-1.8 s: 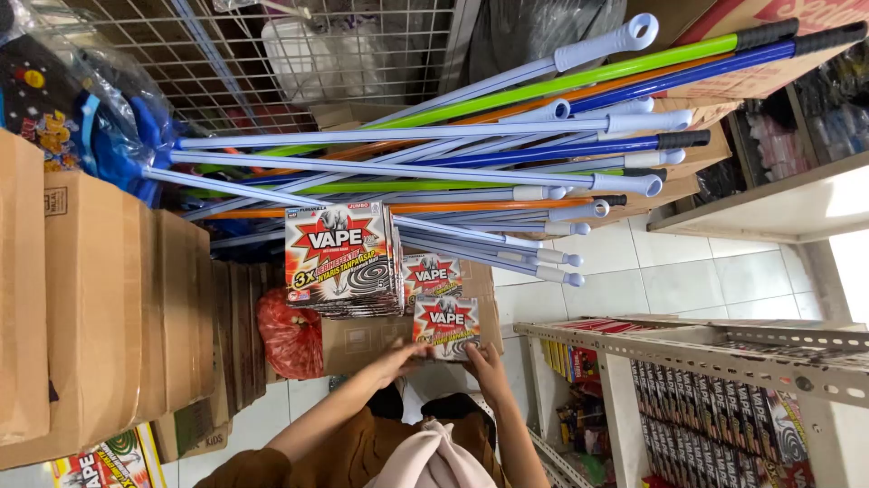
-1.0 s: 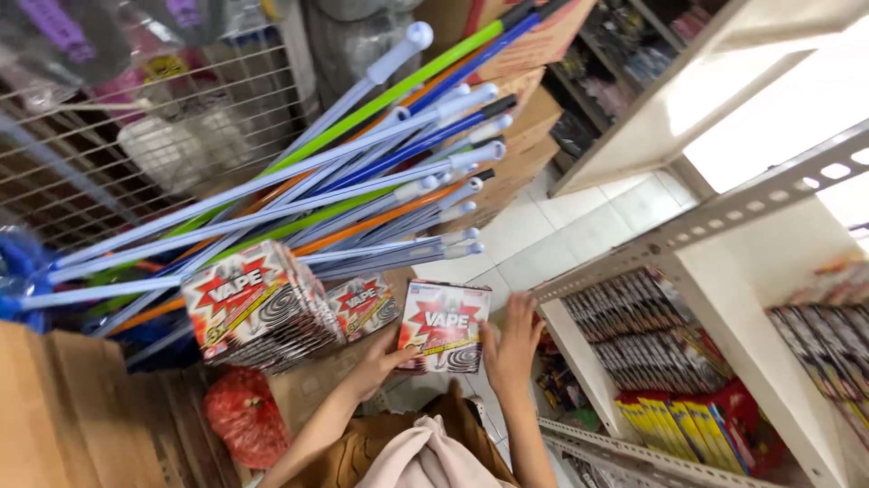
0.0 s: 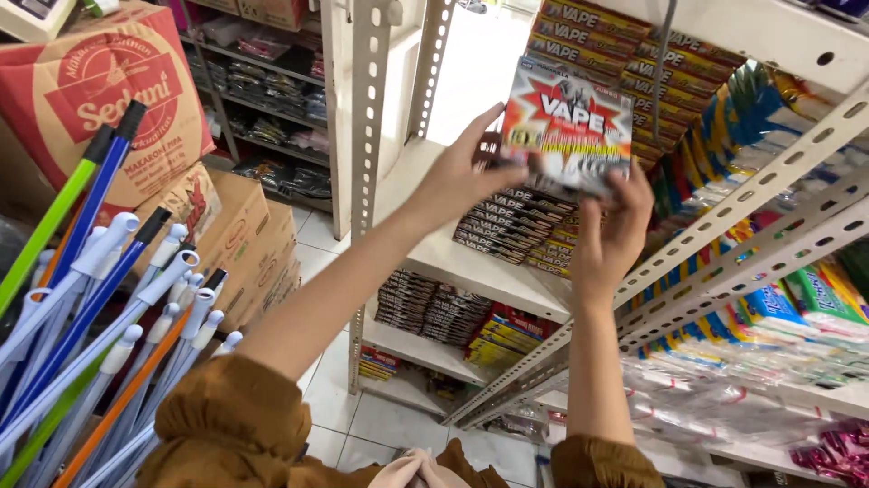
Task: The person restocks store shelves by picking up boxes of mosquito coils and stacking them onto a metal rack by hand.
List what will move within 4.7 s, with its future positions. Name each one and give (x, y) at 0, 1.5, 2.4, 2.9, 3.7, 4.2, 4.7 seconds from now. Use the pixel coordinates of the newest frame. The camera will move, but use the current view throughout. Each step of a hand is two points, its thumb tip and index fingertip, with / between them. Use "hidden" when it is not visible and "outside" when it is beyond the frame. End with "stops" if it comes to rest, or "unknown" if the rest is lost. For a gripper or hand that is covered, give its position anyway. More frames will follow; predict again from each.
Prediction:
bunch of VAPE mosquito coil boxes: (568, 130) hidden hidden hidden hidden hidden (616, 54)
bunch of VAPE mosquito coil boxes: (149, 479) (149, 479) (182, 474) (201, 476) (243, 415) (368, 357) (553, 160)
left hand: (525, 180)/(502, 109) (250, 468)/(234, 459) outside outside (245, 466)/(226, 443) (339, 396)/(326, 365) (492, 198)/(469, 133)
right hand: (589, 197)/(613, 173) (317, 407)/(311, 389) (245, 459)/(235, 435) (251, 444)/(254, 435) (230, 440)/(218, 398) (375, 378)/(376, 340) (539, 234)/(561, 218)

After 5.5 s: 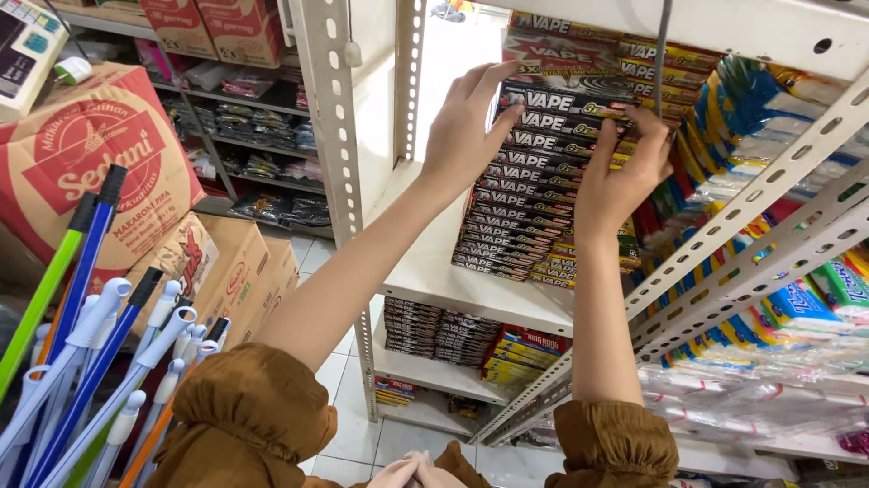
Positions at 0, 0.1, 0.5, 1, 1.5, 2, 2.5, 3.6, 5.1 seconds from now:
bunch of VAPE mosquito coil boxes: (566, 84) (563, 82) (560, 82) (518, 58) stops
bunch of VAPE mosquito coil boxes: outside outside outside outside outside outside outside outside (403, 270)
left hand: (521, 108)/(511, 65) (517, 103)/(507, 57) (513, 112)/(504, 49) (415, 287)/(412, 244) outside outside outside outside (388, 327)/(346, 289)
right hand: (607, 120)/(627, 111) (602, 126)/(625, 111) (580, 145)/(615, 118) (437, 277)/(459, 252) (239, 445)/(220, 421) outside outside outside (435, 310)/(437, 295)

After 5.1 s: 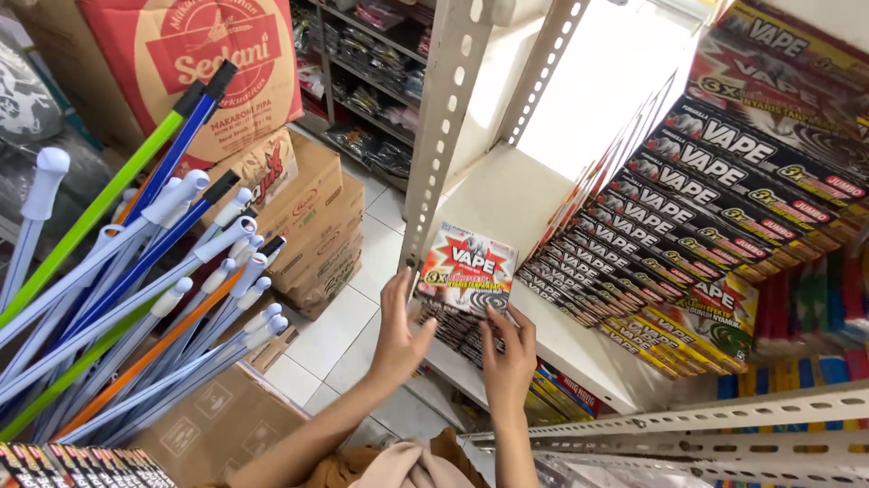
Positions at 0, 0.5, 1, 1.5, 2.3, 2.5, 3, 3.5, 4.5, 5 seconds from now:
bunch of VAPE mosquito coil boxes: (467, 272) (480, 245) (493, 231) (505, 225) stops
bunch of VAPE mosquito coil boxes: (54, 469) (54, 469) (54, 469) (54, 469) (54, 469) (54, 469) (54, 469) (55, 468) outside (137, 463)
left hand: (432, 322)/(404, 269) (465, 323)/(456, 265) (479, 304)/(473, 247) (459, 316)/(472, 270) outside outside outside outside outside outside/(123, 481)
right hand: (484, 324)/(492, 309) (496, 296)/(502, 288) (498, 294)/(507, 276) (501, 293)/(511, 277) (284, 367)/(276, 355) (173, 439)/(154, 429) outside/(52, 469) (127, 446)/(136, 426) outside outside

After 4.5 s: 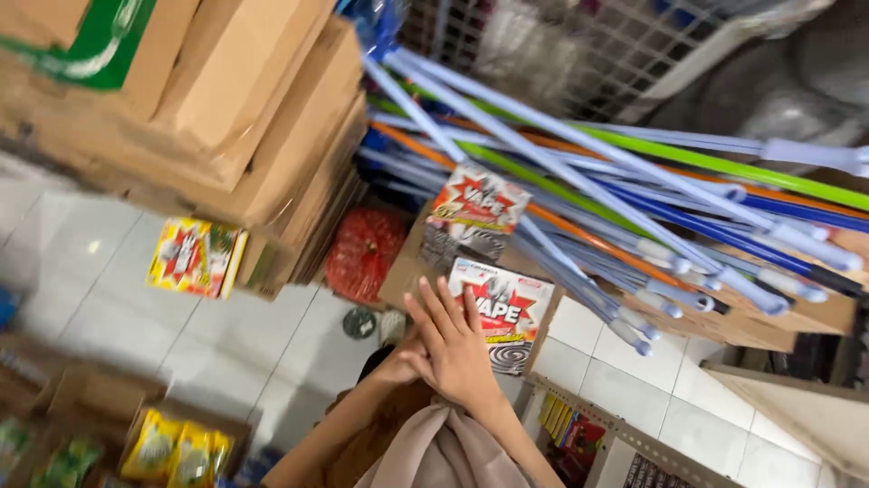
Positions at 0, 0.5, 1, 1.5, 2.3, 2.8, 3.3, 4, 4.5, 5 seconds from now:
bunch of VAPE mosquito coil boxes: (497, 316) (526, 310) (603, 382) outside outside outside outside outside stops
left hand: (452, 345)/(454, 302) (472, 305)/(479, 277) (558, 356)/(574, 331) outside outside outside outside outside (551, 358)/(574, 343) (444, 250)/(444, 222)
right hand: (404, 352)/(413, 297) (470, 335)/(497, 298) (612, 440)/(661, 432) outside outside outside outside outside unknown

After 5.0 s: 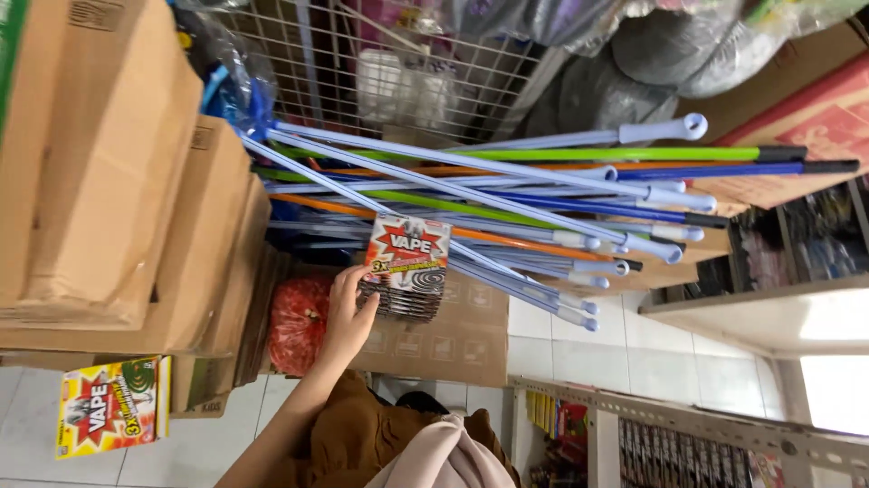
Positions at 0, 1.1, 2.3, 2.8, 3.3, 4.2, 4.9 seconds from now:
bunch of VAPE mosquito coil boxes: (409, 253) (402, 260) (436, 304) (451, 311) (486, 342) outside outside
left hand: (378, 295)/(370, 269) (370, 298)/(360, 289) (388, 314)/(398, 291) (408, 335)/(410, 303) (435, 328)/(446, 311) outside/(798, 484) outside/(828, 458)
right hand: (653, 445)/(674, 444) (446, 307)/(446, 291) (380, 354)/(391, 304) (386, 358)/(404, 308) (525, 380)/(555, 356) outside outside

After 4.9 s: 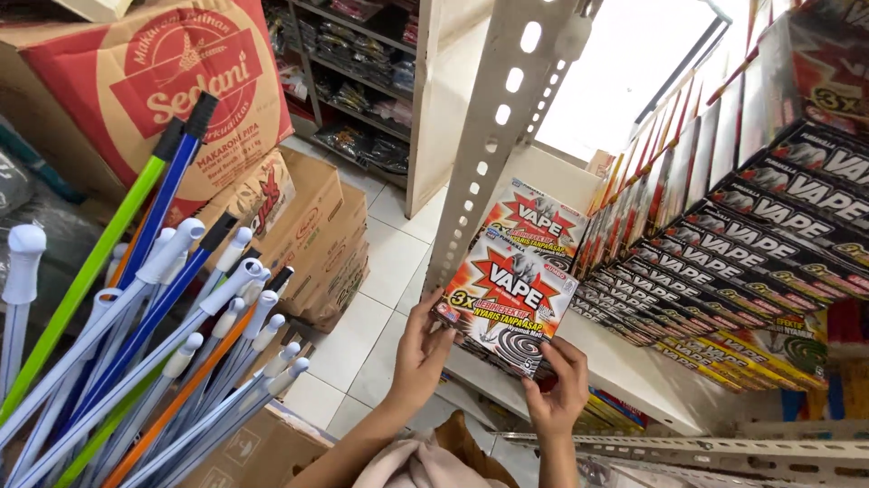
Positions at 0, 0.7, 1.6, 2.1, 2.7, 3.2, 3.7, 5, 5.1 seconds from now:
bunch of VAPE mosquito coil boxes: (506, 300) (520, 259) (539, 243) (552, 235) stops
bunch of VAPE mosquito coil boxes: outside outside outside outside outside outside outside (504, 355) (528, 335)
left hand: (451, 334)/(442, 295) (488, 317)/(454, 278) (520, 316)/(500, 251) (279, 475)/(287, 447) outside outside outside (457, 402)/(459, 336) (479, 383)/(479, 317)
right hand: (526, 374)/(548, 347) (547, 329)/(561, 308) (550, 322)/(559, 307) (374, 408)/(372, 393) outside outside outside (516, 419)/(541, 387) (537, 398)/(560, 368)

